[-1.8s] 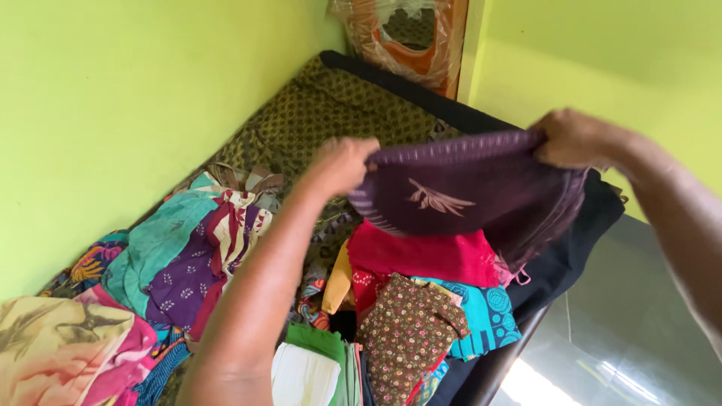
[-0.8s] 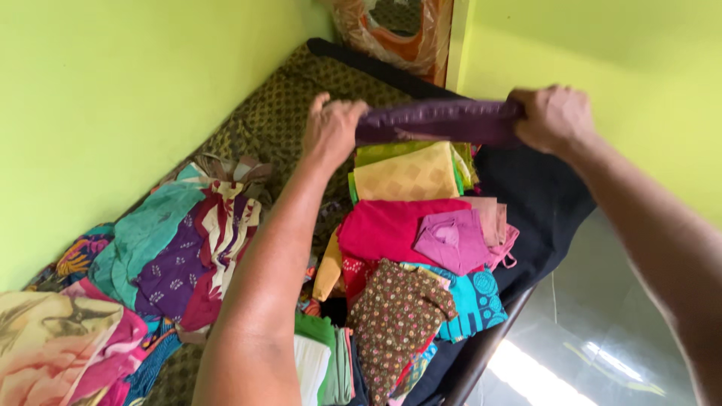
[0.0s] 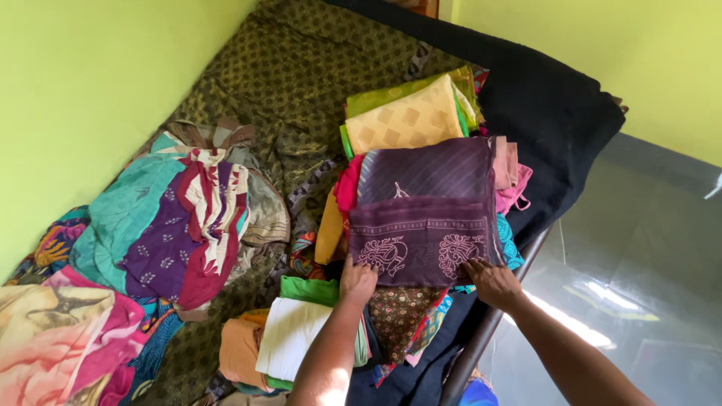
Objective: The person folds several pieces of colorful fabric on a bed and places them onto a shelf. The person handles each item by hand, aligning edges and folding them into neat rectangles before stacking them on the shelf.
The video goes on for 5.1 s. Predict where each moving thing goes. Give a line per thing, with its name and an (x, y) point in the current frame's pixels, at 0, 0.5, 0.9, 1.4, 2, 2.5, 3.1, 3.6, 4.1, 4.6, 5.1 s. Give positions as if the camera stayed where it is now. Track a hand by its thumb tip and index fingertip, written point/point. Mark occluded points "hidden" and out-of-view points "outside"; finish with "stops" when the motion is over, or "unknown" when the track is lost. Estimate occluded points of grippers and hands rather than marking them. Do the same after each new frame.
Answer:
dark purple saree with leaf print: (424, 212) (427, 187) (438, 156) (456, 135) (456, 147) (460, 145) (453, 143) (414, 161) (414, 161) (414, 161) (408, 106)
folded magenta blouse: (464, 200) (464, 200) (464, 200) (464, 200) (479, 198) (480, 191) (551, 105) (462, 171) (450, 225) (427, 241) (428, 267)
left hand: (371, 272)/(374, 266) (390, 236)/(395, 233) (436, 183)/(436, 183) (457, 136)/(433, 133) (444, 162)/(432, 145) (442, 160)/(431, 143) (472, 142)/(453, 138) (430, 156)/(425, 146) (417, 222)/(410, 215) (396, 257)/(395, 240) (380, 193)/(379, 187)
right hand: (478, 275)/(464, 256) (484, 233)/(473, 221) (485, 179)/(486, 158) (465, 186)/(449, 167) (484, 168)/(485, 149) (488, 161)/(486, 153) (566, 68)/(572, 67) (481, 132)/(488, 125) (464, 190)/(468, 176) (417, 250)/(412, 224) (431, 193)/(428, 170)

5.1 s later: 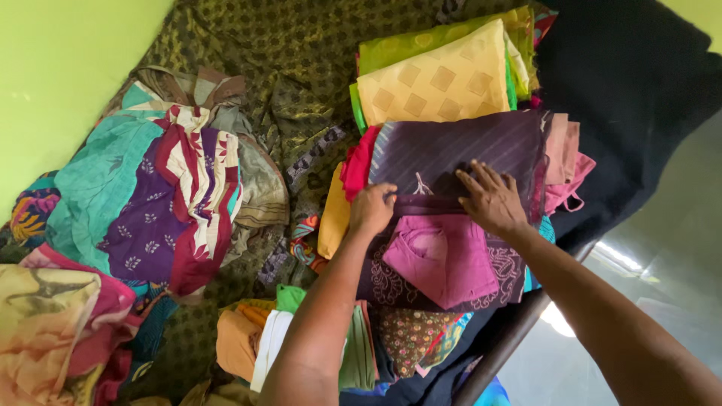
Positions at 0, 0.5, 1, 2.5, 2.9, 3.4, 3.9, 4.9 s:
dark purple saree with leaf print: (451, 201) (470, 60) (471, 44) (437, 316) (435, 333) outside hidden hidden
folded magenta blouse: (442, 259) (442, 259) (442, 259) (442, 259) (442, 259) (473, 239) (514, 199) (618, 148)
left hand: (394, 196)/(394, 186) (395, 122)/(388, 113) (419, 101)/(405, 102) (400, 283)/(400, 260) (399, 275)/(404, 265) (437, 246)/(438, 238) (504, 232)/(496, 205) (493, 296)/(463, 235)
right hand: (461, 200)/(460, 168) (446, 168)/(445, 135) (445, 165)/(444, 134) (475, 302)/(482, 258) (494, 278)/(485, 254) (474, 308)/(496, 256) (488, 307)/(538, 242) outside

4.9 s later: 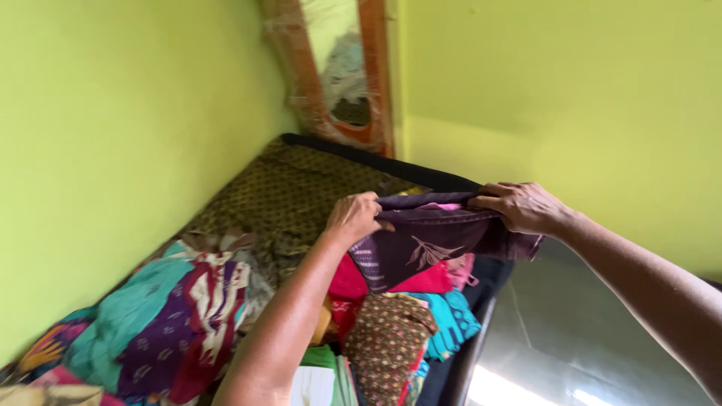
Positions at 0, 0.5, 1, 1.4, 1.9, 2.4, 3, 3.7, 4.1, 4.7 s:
dark purple saree with leaf print: (442, 239) (557, 253) outside outside hidden hidden hidden hidden hidden hidden
folded magenta blouse: (442, 206) (548, 223) outside hidden hidden hidden hidden hidden hidden hidden
left hand: (393, 232)/(379, 214) (503, 218)/(486, 207) outside outside unknown
right hand: (502, 214)/(469, 202) (638, 261)/(629, 250) outside unknown

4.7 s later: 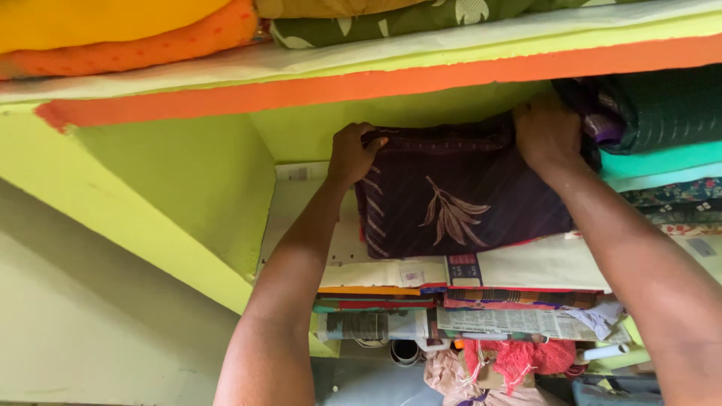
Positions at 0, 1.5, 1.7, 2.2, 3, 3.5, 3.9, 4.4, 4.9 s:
dark purple saree with leaf print: (463, 189) (460, 187) (455, 183) (448, 187) (419, 174) (424, 179) stops
left hand: (386, 139)/(375, 131) (463, 174)/(454, 149) (456, 171)/(439, 144) (451, 175)/(432, 147) (452, 179)/(442, 154) (451, 183)/(443, 155) (453, 183)/(444, 157) (455, 187)/(448, 159) (458, 187)/(450, 161)
right hand: (521, 108)/(527, 110) (462, 162)/(473, 136) (471, 157)/(496, 123) (471, 156)/(496, 128) (469, 188)/(491, 166) (453, 159)/(468, 139) (462, 147)/(487, 130) (470, 174)/(489, 156) (489, 190)/(506, 174)

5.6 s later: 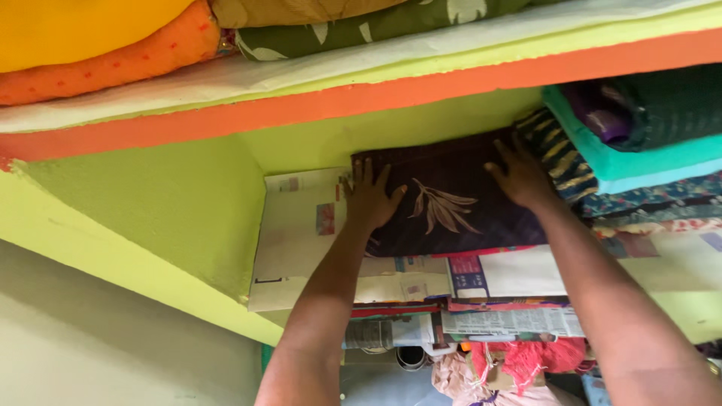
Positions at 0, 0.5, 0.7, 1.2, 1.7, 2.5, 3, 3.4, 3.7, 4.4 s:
dark purple saree with leaf print: (449, 196) (441, 152) (442, 143) (528, 121) hidden hidden hidden hidden hidden hidden
left hand: (405, 189)/(386, 165) (396, 145)/(380, 122) (391, 143)/(375, 123) (383, 186)/(363, 157) outside/(138, 395) unknown
right hand: (487, 166)/(498, 138) (482, 120)/(490, 96) (479, 109)/(489, 88) (443, 145)/(441, 103) (240, 340)/(195, 274) unknown

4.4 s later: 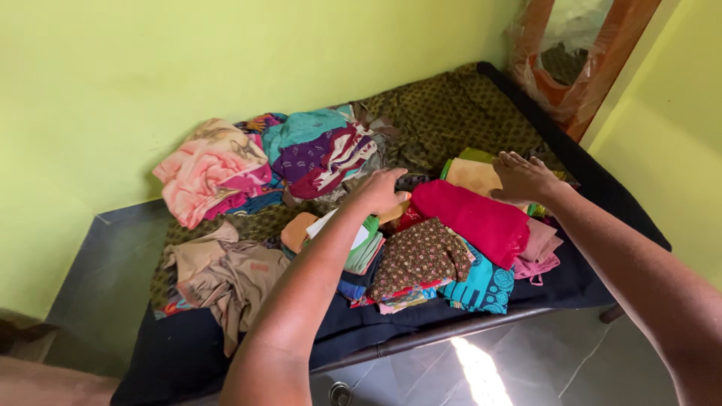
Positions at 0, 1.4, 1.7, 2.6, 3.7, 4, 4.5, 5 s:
bright red-pink saree: (470, 220) (449, 192) (451, 195) (447, 198) (454, 195) (457, 191) (454, 196) (451, 204)
light pink floral cloth: hidden hidden hidden hidden (457, 162) (448, 162) (424, 168) (472, 184)
left hand: (409, 197)/(404, 169) (443, 194)/(450, 181) (451, 193)/(446, 188) (446, 203)/(454, 202) (453, 191)/(462, 192) (439, 182)/(445, 185) (437, 200)/(444, 191) (457, 194)/(461, 183)
right hand: (491, 196)/(496, 158) (472, 226)/(471, 209) (472, 221)/(473, 207) (474, 200)/(476, 195) (461, 212)/(458, 204) (460, 207)/(458, 198) (461, 213)/(471, 204) (473, 213)/(487, 208)

